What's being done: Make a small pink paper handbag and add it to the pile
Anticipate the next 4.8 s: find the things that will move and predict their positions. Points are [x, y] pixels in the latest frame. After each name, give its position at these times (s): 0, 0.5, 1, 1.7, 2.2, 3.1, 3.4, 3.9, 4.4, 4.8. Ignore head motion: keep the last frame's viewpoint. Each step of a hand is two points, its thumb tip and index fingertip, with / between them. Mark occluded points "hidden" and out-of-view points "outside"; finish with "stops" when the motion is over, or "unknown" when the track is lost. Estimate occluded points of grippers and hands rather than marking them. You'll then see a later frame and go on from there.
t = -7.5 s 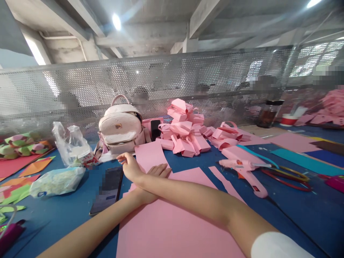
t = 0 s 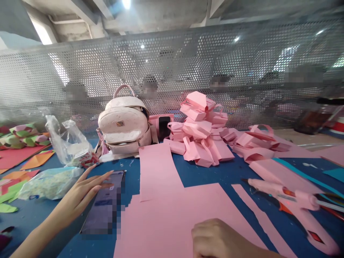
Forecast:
large pink paper sheet: [180, 229] [180, 229] [180, 229] [180, 229] [180, 229] [180, 229] [180, 229] [187, 240] [186, 233] [174, 230]
left hand: [100, 187]/[111, 172] [80, 210]/[100, 199] unknown

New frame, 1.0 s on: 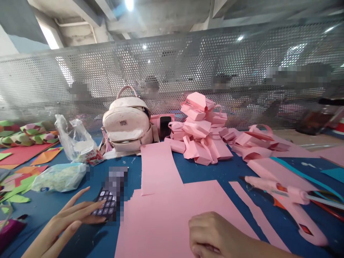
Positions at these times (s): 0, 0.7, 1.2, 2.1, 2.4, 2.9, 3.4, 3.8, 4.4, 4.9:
large pink paper sheet: [180, 228] [180, 228] [180, 228] [180, 228] [180, 228] [185, 231] [184, 224] [173, 221] [186, 216] [192, 229]

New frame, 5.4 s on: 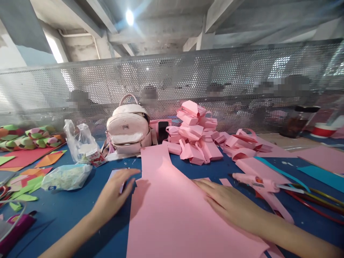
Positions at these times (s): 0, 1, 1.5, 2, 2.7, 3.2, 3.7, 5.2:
large pink paper sheet: [180, 215] [172, 207] [172, 208] [172, 208] [172, 207] [172, 208] [172, 208] [174, 211]
left hand: [132, 181]/[139, 174] [112, 178]/[117, 171] [108, 176]/[115, 174] [111, 179]/[118, 167] [110, 177]/[117, 172] [107, 176]/[115, 172] [108, 177]/[116, 167] [105, 174]/[110, 171]

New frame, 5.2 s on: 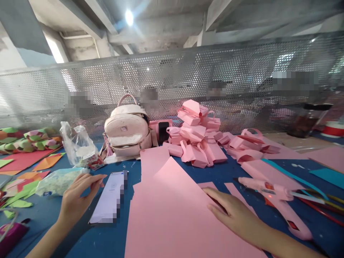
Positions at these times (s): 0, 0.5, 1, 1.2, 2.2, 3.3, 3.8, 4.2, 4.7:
large pink paper sheet: [176, 219] [181, 232] [198, 249] [196, 255] [187, 237] stops
right hand: [207, 201]/[195, 190] [209, 204]/[195, 190] [223, 212]/[204, 205] [229, 209]/[202, 205] [203, 241]/[189, 202] [202, 240]/[186, 205] stops

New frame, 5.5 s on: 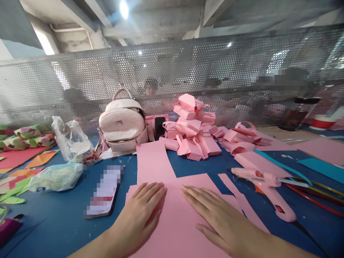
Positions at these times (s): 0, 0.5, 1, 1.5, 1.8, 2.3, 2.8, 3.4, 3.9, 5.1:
large pink paper sheet: [180, 226] [181, 229] [176, 236] [187, 214] [191, 210] [176, 195] [173, 197] [177, 199] stops
left hand: [155, 208]/[170, 189] [154, 203]/[167, 188] [150, 194]/[164, 188] [150, 183]/[146, 190] [160, 179]/[160, 216] [170, 188]/[175, 184] [174, 199]/[180, 189] [178, 202]/[185, 192] [172, 195]/[175, 184] [173, 198]/[175, 185]
right hand: [196, 224]/[182, 195] [199, 203]/[188, 192] [207, 229]/[182, 210] [199, 187]/[188, 181] [200, 185]/[188, 177] [195, 202]/[188, 178] [201, 214]/[184, 190] [199, 216]/[186, 187] [198, 214]/[190, 183] [198, 216]/[190, 184]

